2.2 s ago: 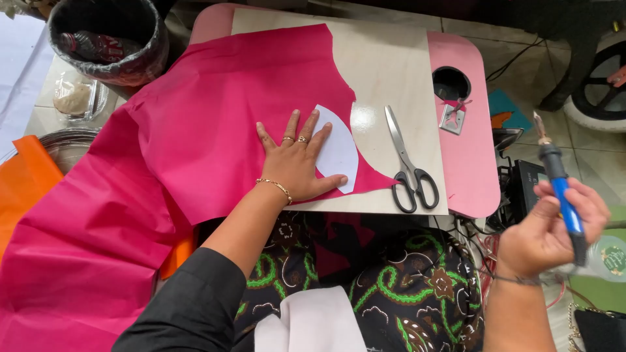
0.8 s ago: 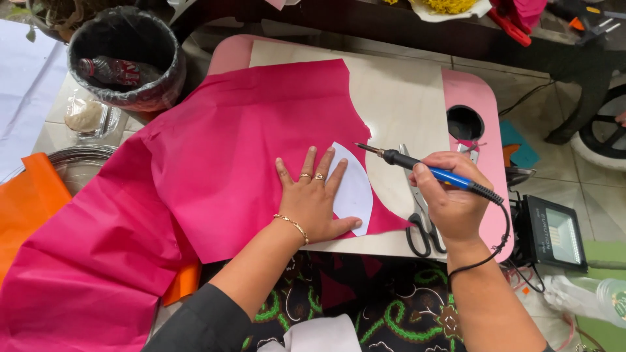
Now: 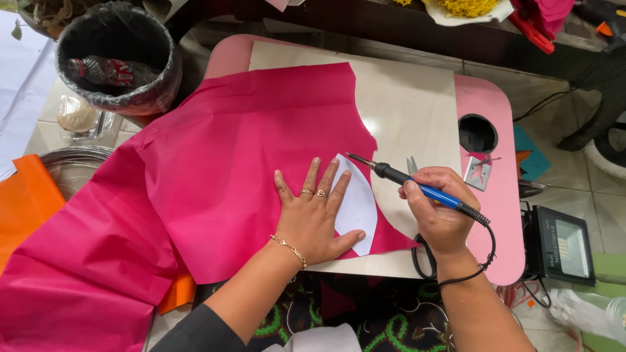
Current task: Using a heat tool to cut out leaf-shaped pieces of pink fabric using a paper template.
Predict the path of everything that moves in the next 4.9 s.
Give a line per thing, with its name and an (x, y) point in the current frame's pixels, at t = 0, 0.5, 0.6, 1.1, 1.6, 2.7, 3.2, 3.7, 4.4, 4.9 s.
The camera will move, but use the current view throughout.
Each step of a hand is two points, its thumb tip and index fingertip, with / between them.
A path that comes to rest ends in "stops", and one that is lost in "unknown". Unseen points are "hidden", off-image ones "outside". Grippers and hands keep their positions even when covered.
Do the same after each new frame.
blue and black soldering iron: (411, 183) (408, 180) (408, 180) (406, 179) (403, 179) (407, 183) (412, 190) (414, 191) (419, 196) (422, 199)
right hand: (409, 181)/(414, 179) (407, 178)/(411, 178) (407, 177)/(411, 179) (404, 180)/(410, 176) (403, 178)/(407, 175) (404, 183)/(408, 183) (409, 193)/(416, 189) (409, 188)/(416, 188) (415, 194)/(423, 196) (418, 196)/(426, 200)

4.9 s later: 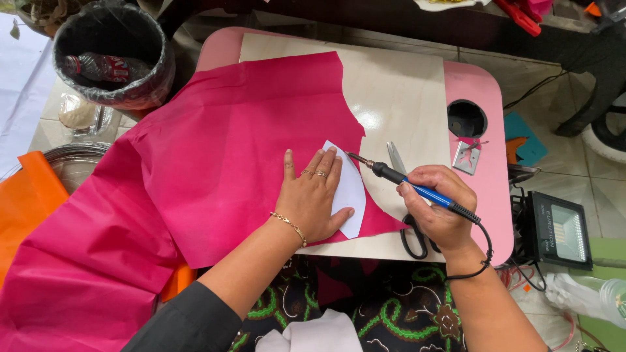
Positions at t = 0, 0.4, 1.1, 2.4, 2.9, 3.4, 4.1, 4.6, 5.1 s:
blue and black soldering iron: (405, 181) (407, 189) (402, 206) (404, 227) (405, 236) (403, 241) (401, 251) (399, 257) (396, 264)
right hand: (401, 178)/(409, 181) (402, 187)/(410, 191) (399, 207)/(404, 210) (401, 230)/(406, 235) (401, 239)/(405, 244) (398, 245)/(401, 250) (397, 259)/(404, 260) (394, 264)/(402, 263) (391, 271)/(399, 270)

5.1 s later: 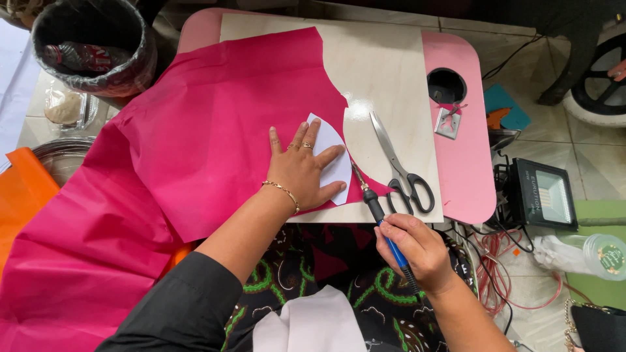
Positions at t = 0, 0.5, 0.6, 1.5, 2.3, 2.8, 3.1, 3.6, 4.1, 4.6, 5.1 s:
blue and black soldering iron: (381, 221) (379, 230) (379, 232) (370, 249) (366, 256) (363, 261) (362, 264) (360, 269) stops
right hand: (377, 229)/(384, 226) (374, 238)/(382, 236) (374, 240)/(382, 239) (364, 254)/(370, 255) (359, 262)/(366, 262) (356, 268)/(363, 267) (356, 270)/(362, 271) (355, 276)/(359, 276) (352, 282)/(358, 282) (352, 284)/(356, 284) (351, 279)/(356, 277)

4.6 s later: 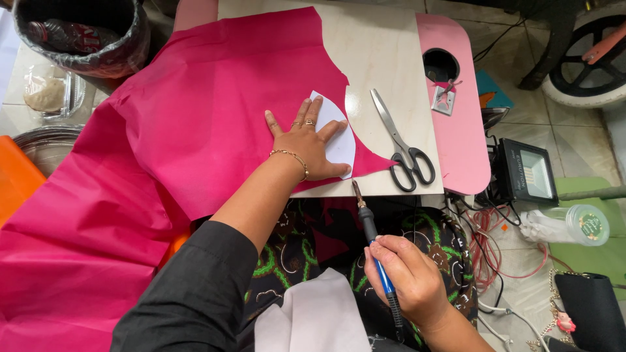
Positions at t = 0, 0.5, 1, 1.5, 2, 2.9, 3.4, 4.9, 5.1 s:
blue and black soldering iron: (373, 242) (373, 237) (372, 235) (372, 239) (371, 244) (464, 128) (453, 122) stops
right hand: (368, 249)/(374, 248) (367, 245)/(373, 241) (366, 243)/(373, 239) (366, 247)/(372, 243) (365, 252)/(372, 249) (468, 132)/(462, 133) (464, 134)/(451, 126) (380, 168)/(376, 157) (379, 165)/(377, 157)

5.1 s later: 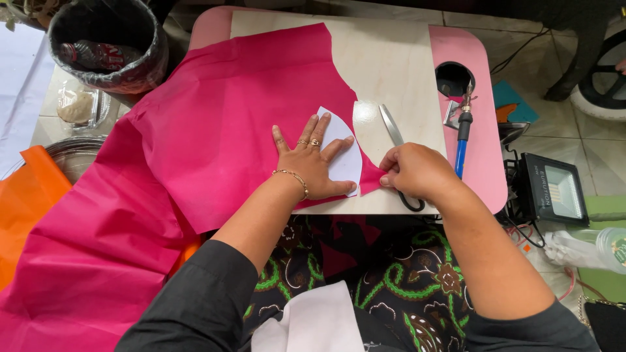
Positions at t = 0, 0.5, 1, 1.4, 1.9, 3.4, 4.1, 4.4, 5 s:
small triangular pink fabric scrap: (372, 177) (371, 178) (375, 177) (388, 162) (384, 172) (381, 103) stops
left hand: (355, 185)/(350, 142) (354, 185)/(349, 143) (352, 185)/(348, 142) (351, 184)/(348, 143) (340, 161)/(339, 129) stops
right hand: (384, 182)/(384, 172) (371, 180)/(381, 173) (373, 167)/(375, 166) (388, 149)/(392, 141) (369, 139)/(371, 139) (347, 118)/(341, 98) (349, 106)/(336, 98) (365, 99)/(361, 80) (338, 107)/(340, 104)

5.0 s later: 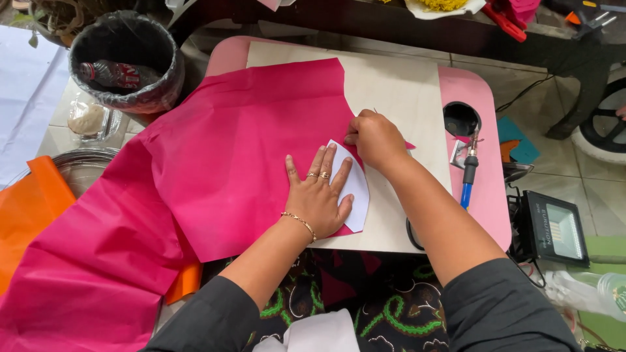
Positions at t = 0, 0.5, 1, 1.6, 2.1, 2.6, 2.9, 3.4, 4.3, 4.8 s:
blue and black soldering iron: (468, 183) (468, 183) (468, 183) (468, 183) (485, 186) (509, 140) (416, 118) (405, 125) stops
right hand: (349, 141)/(351, 138) (346, 137)/(345, 125) (360, 131)/(357, 116) (489, 211)/(470, 193) (491, 193)/(478, 186) (513, 141)/(507, 140) (417, 116)/(413, 119) (408, 124)/(408, 129) stops

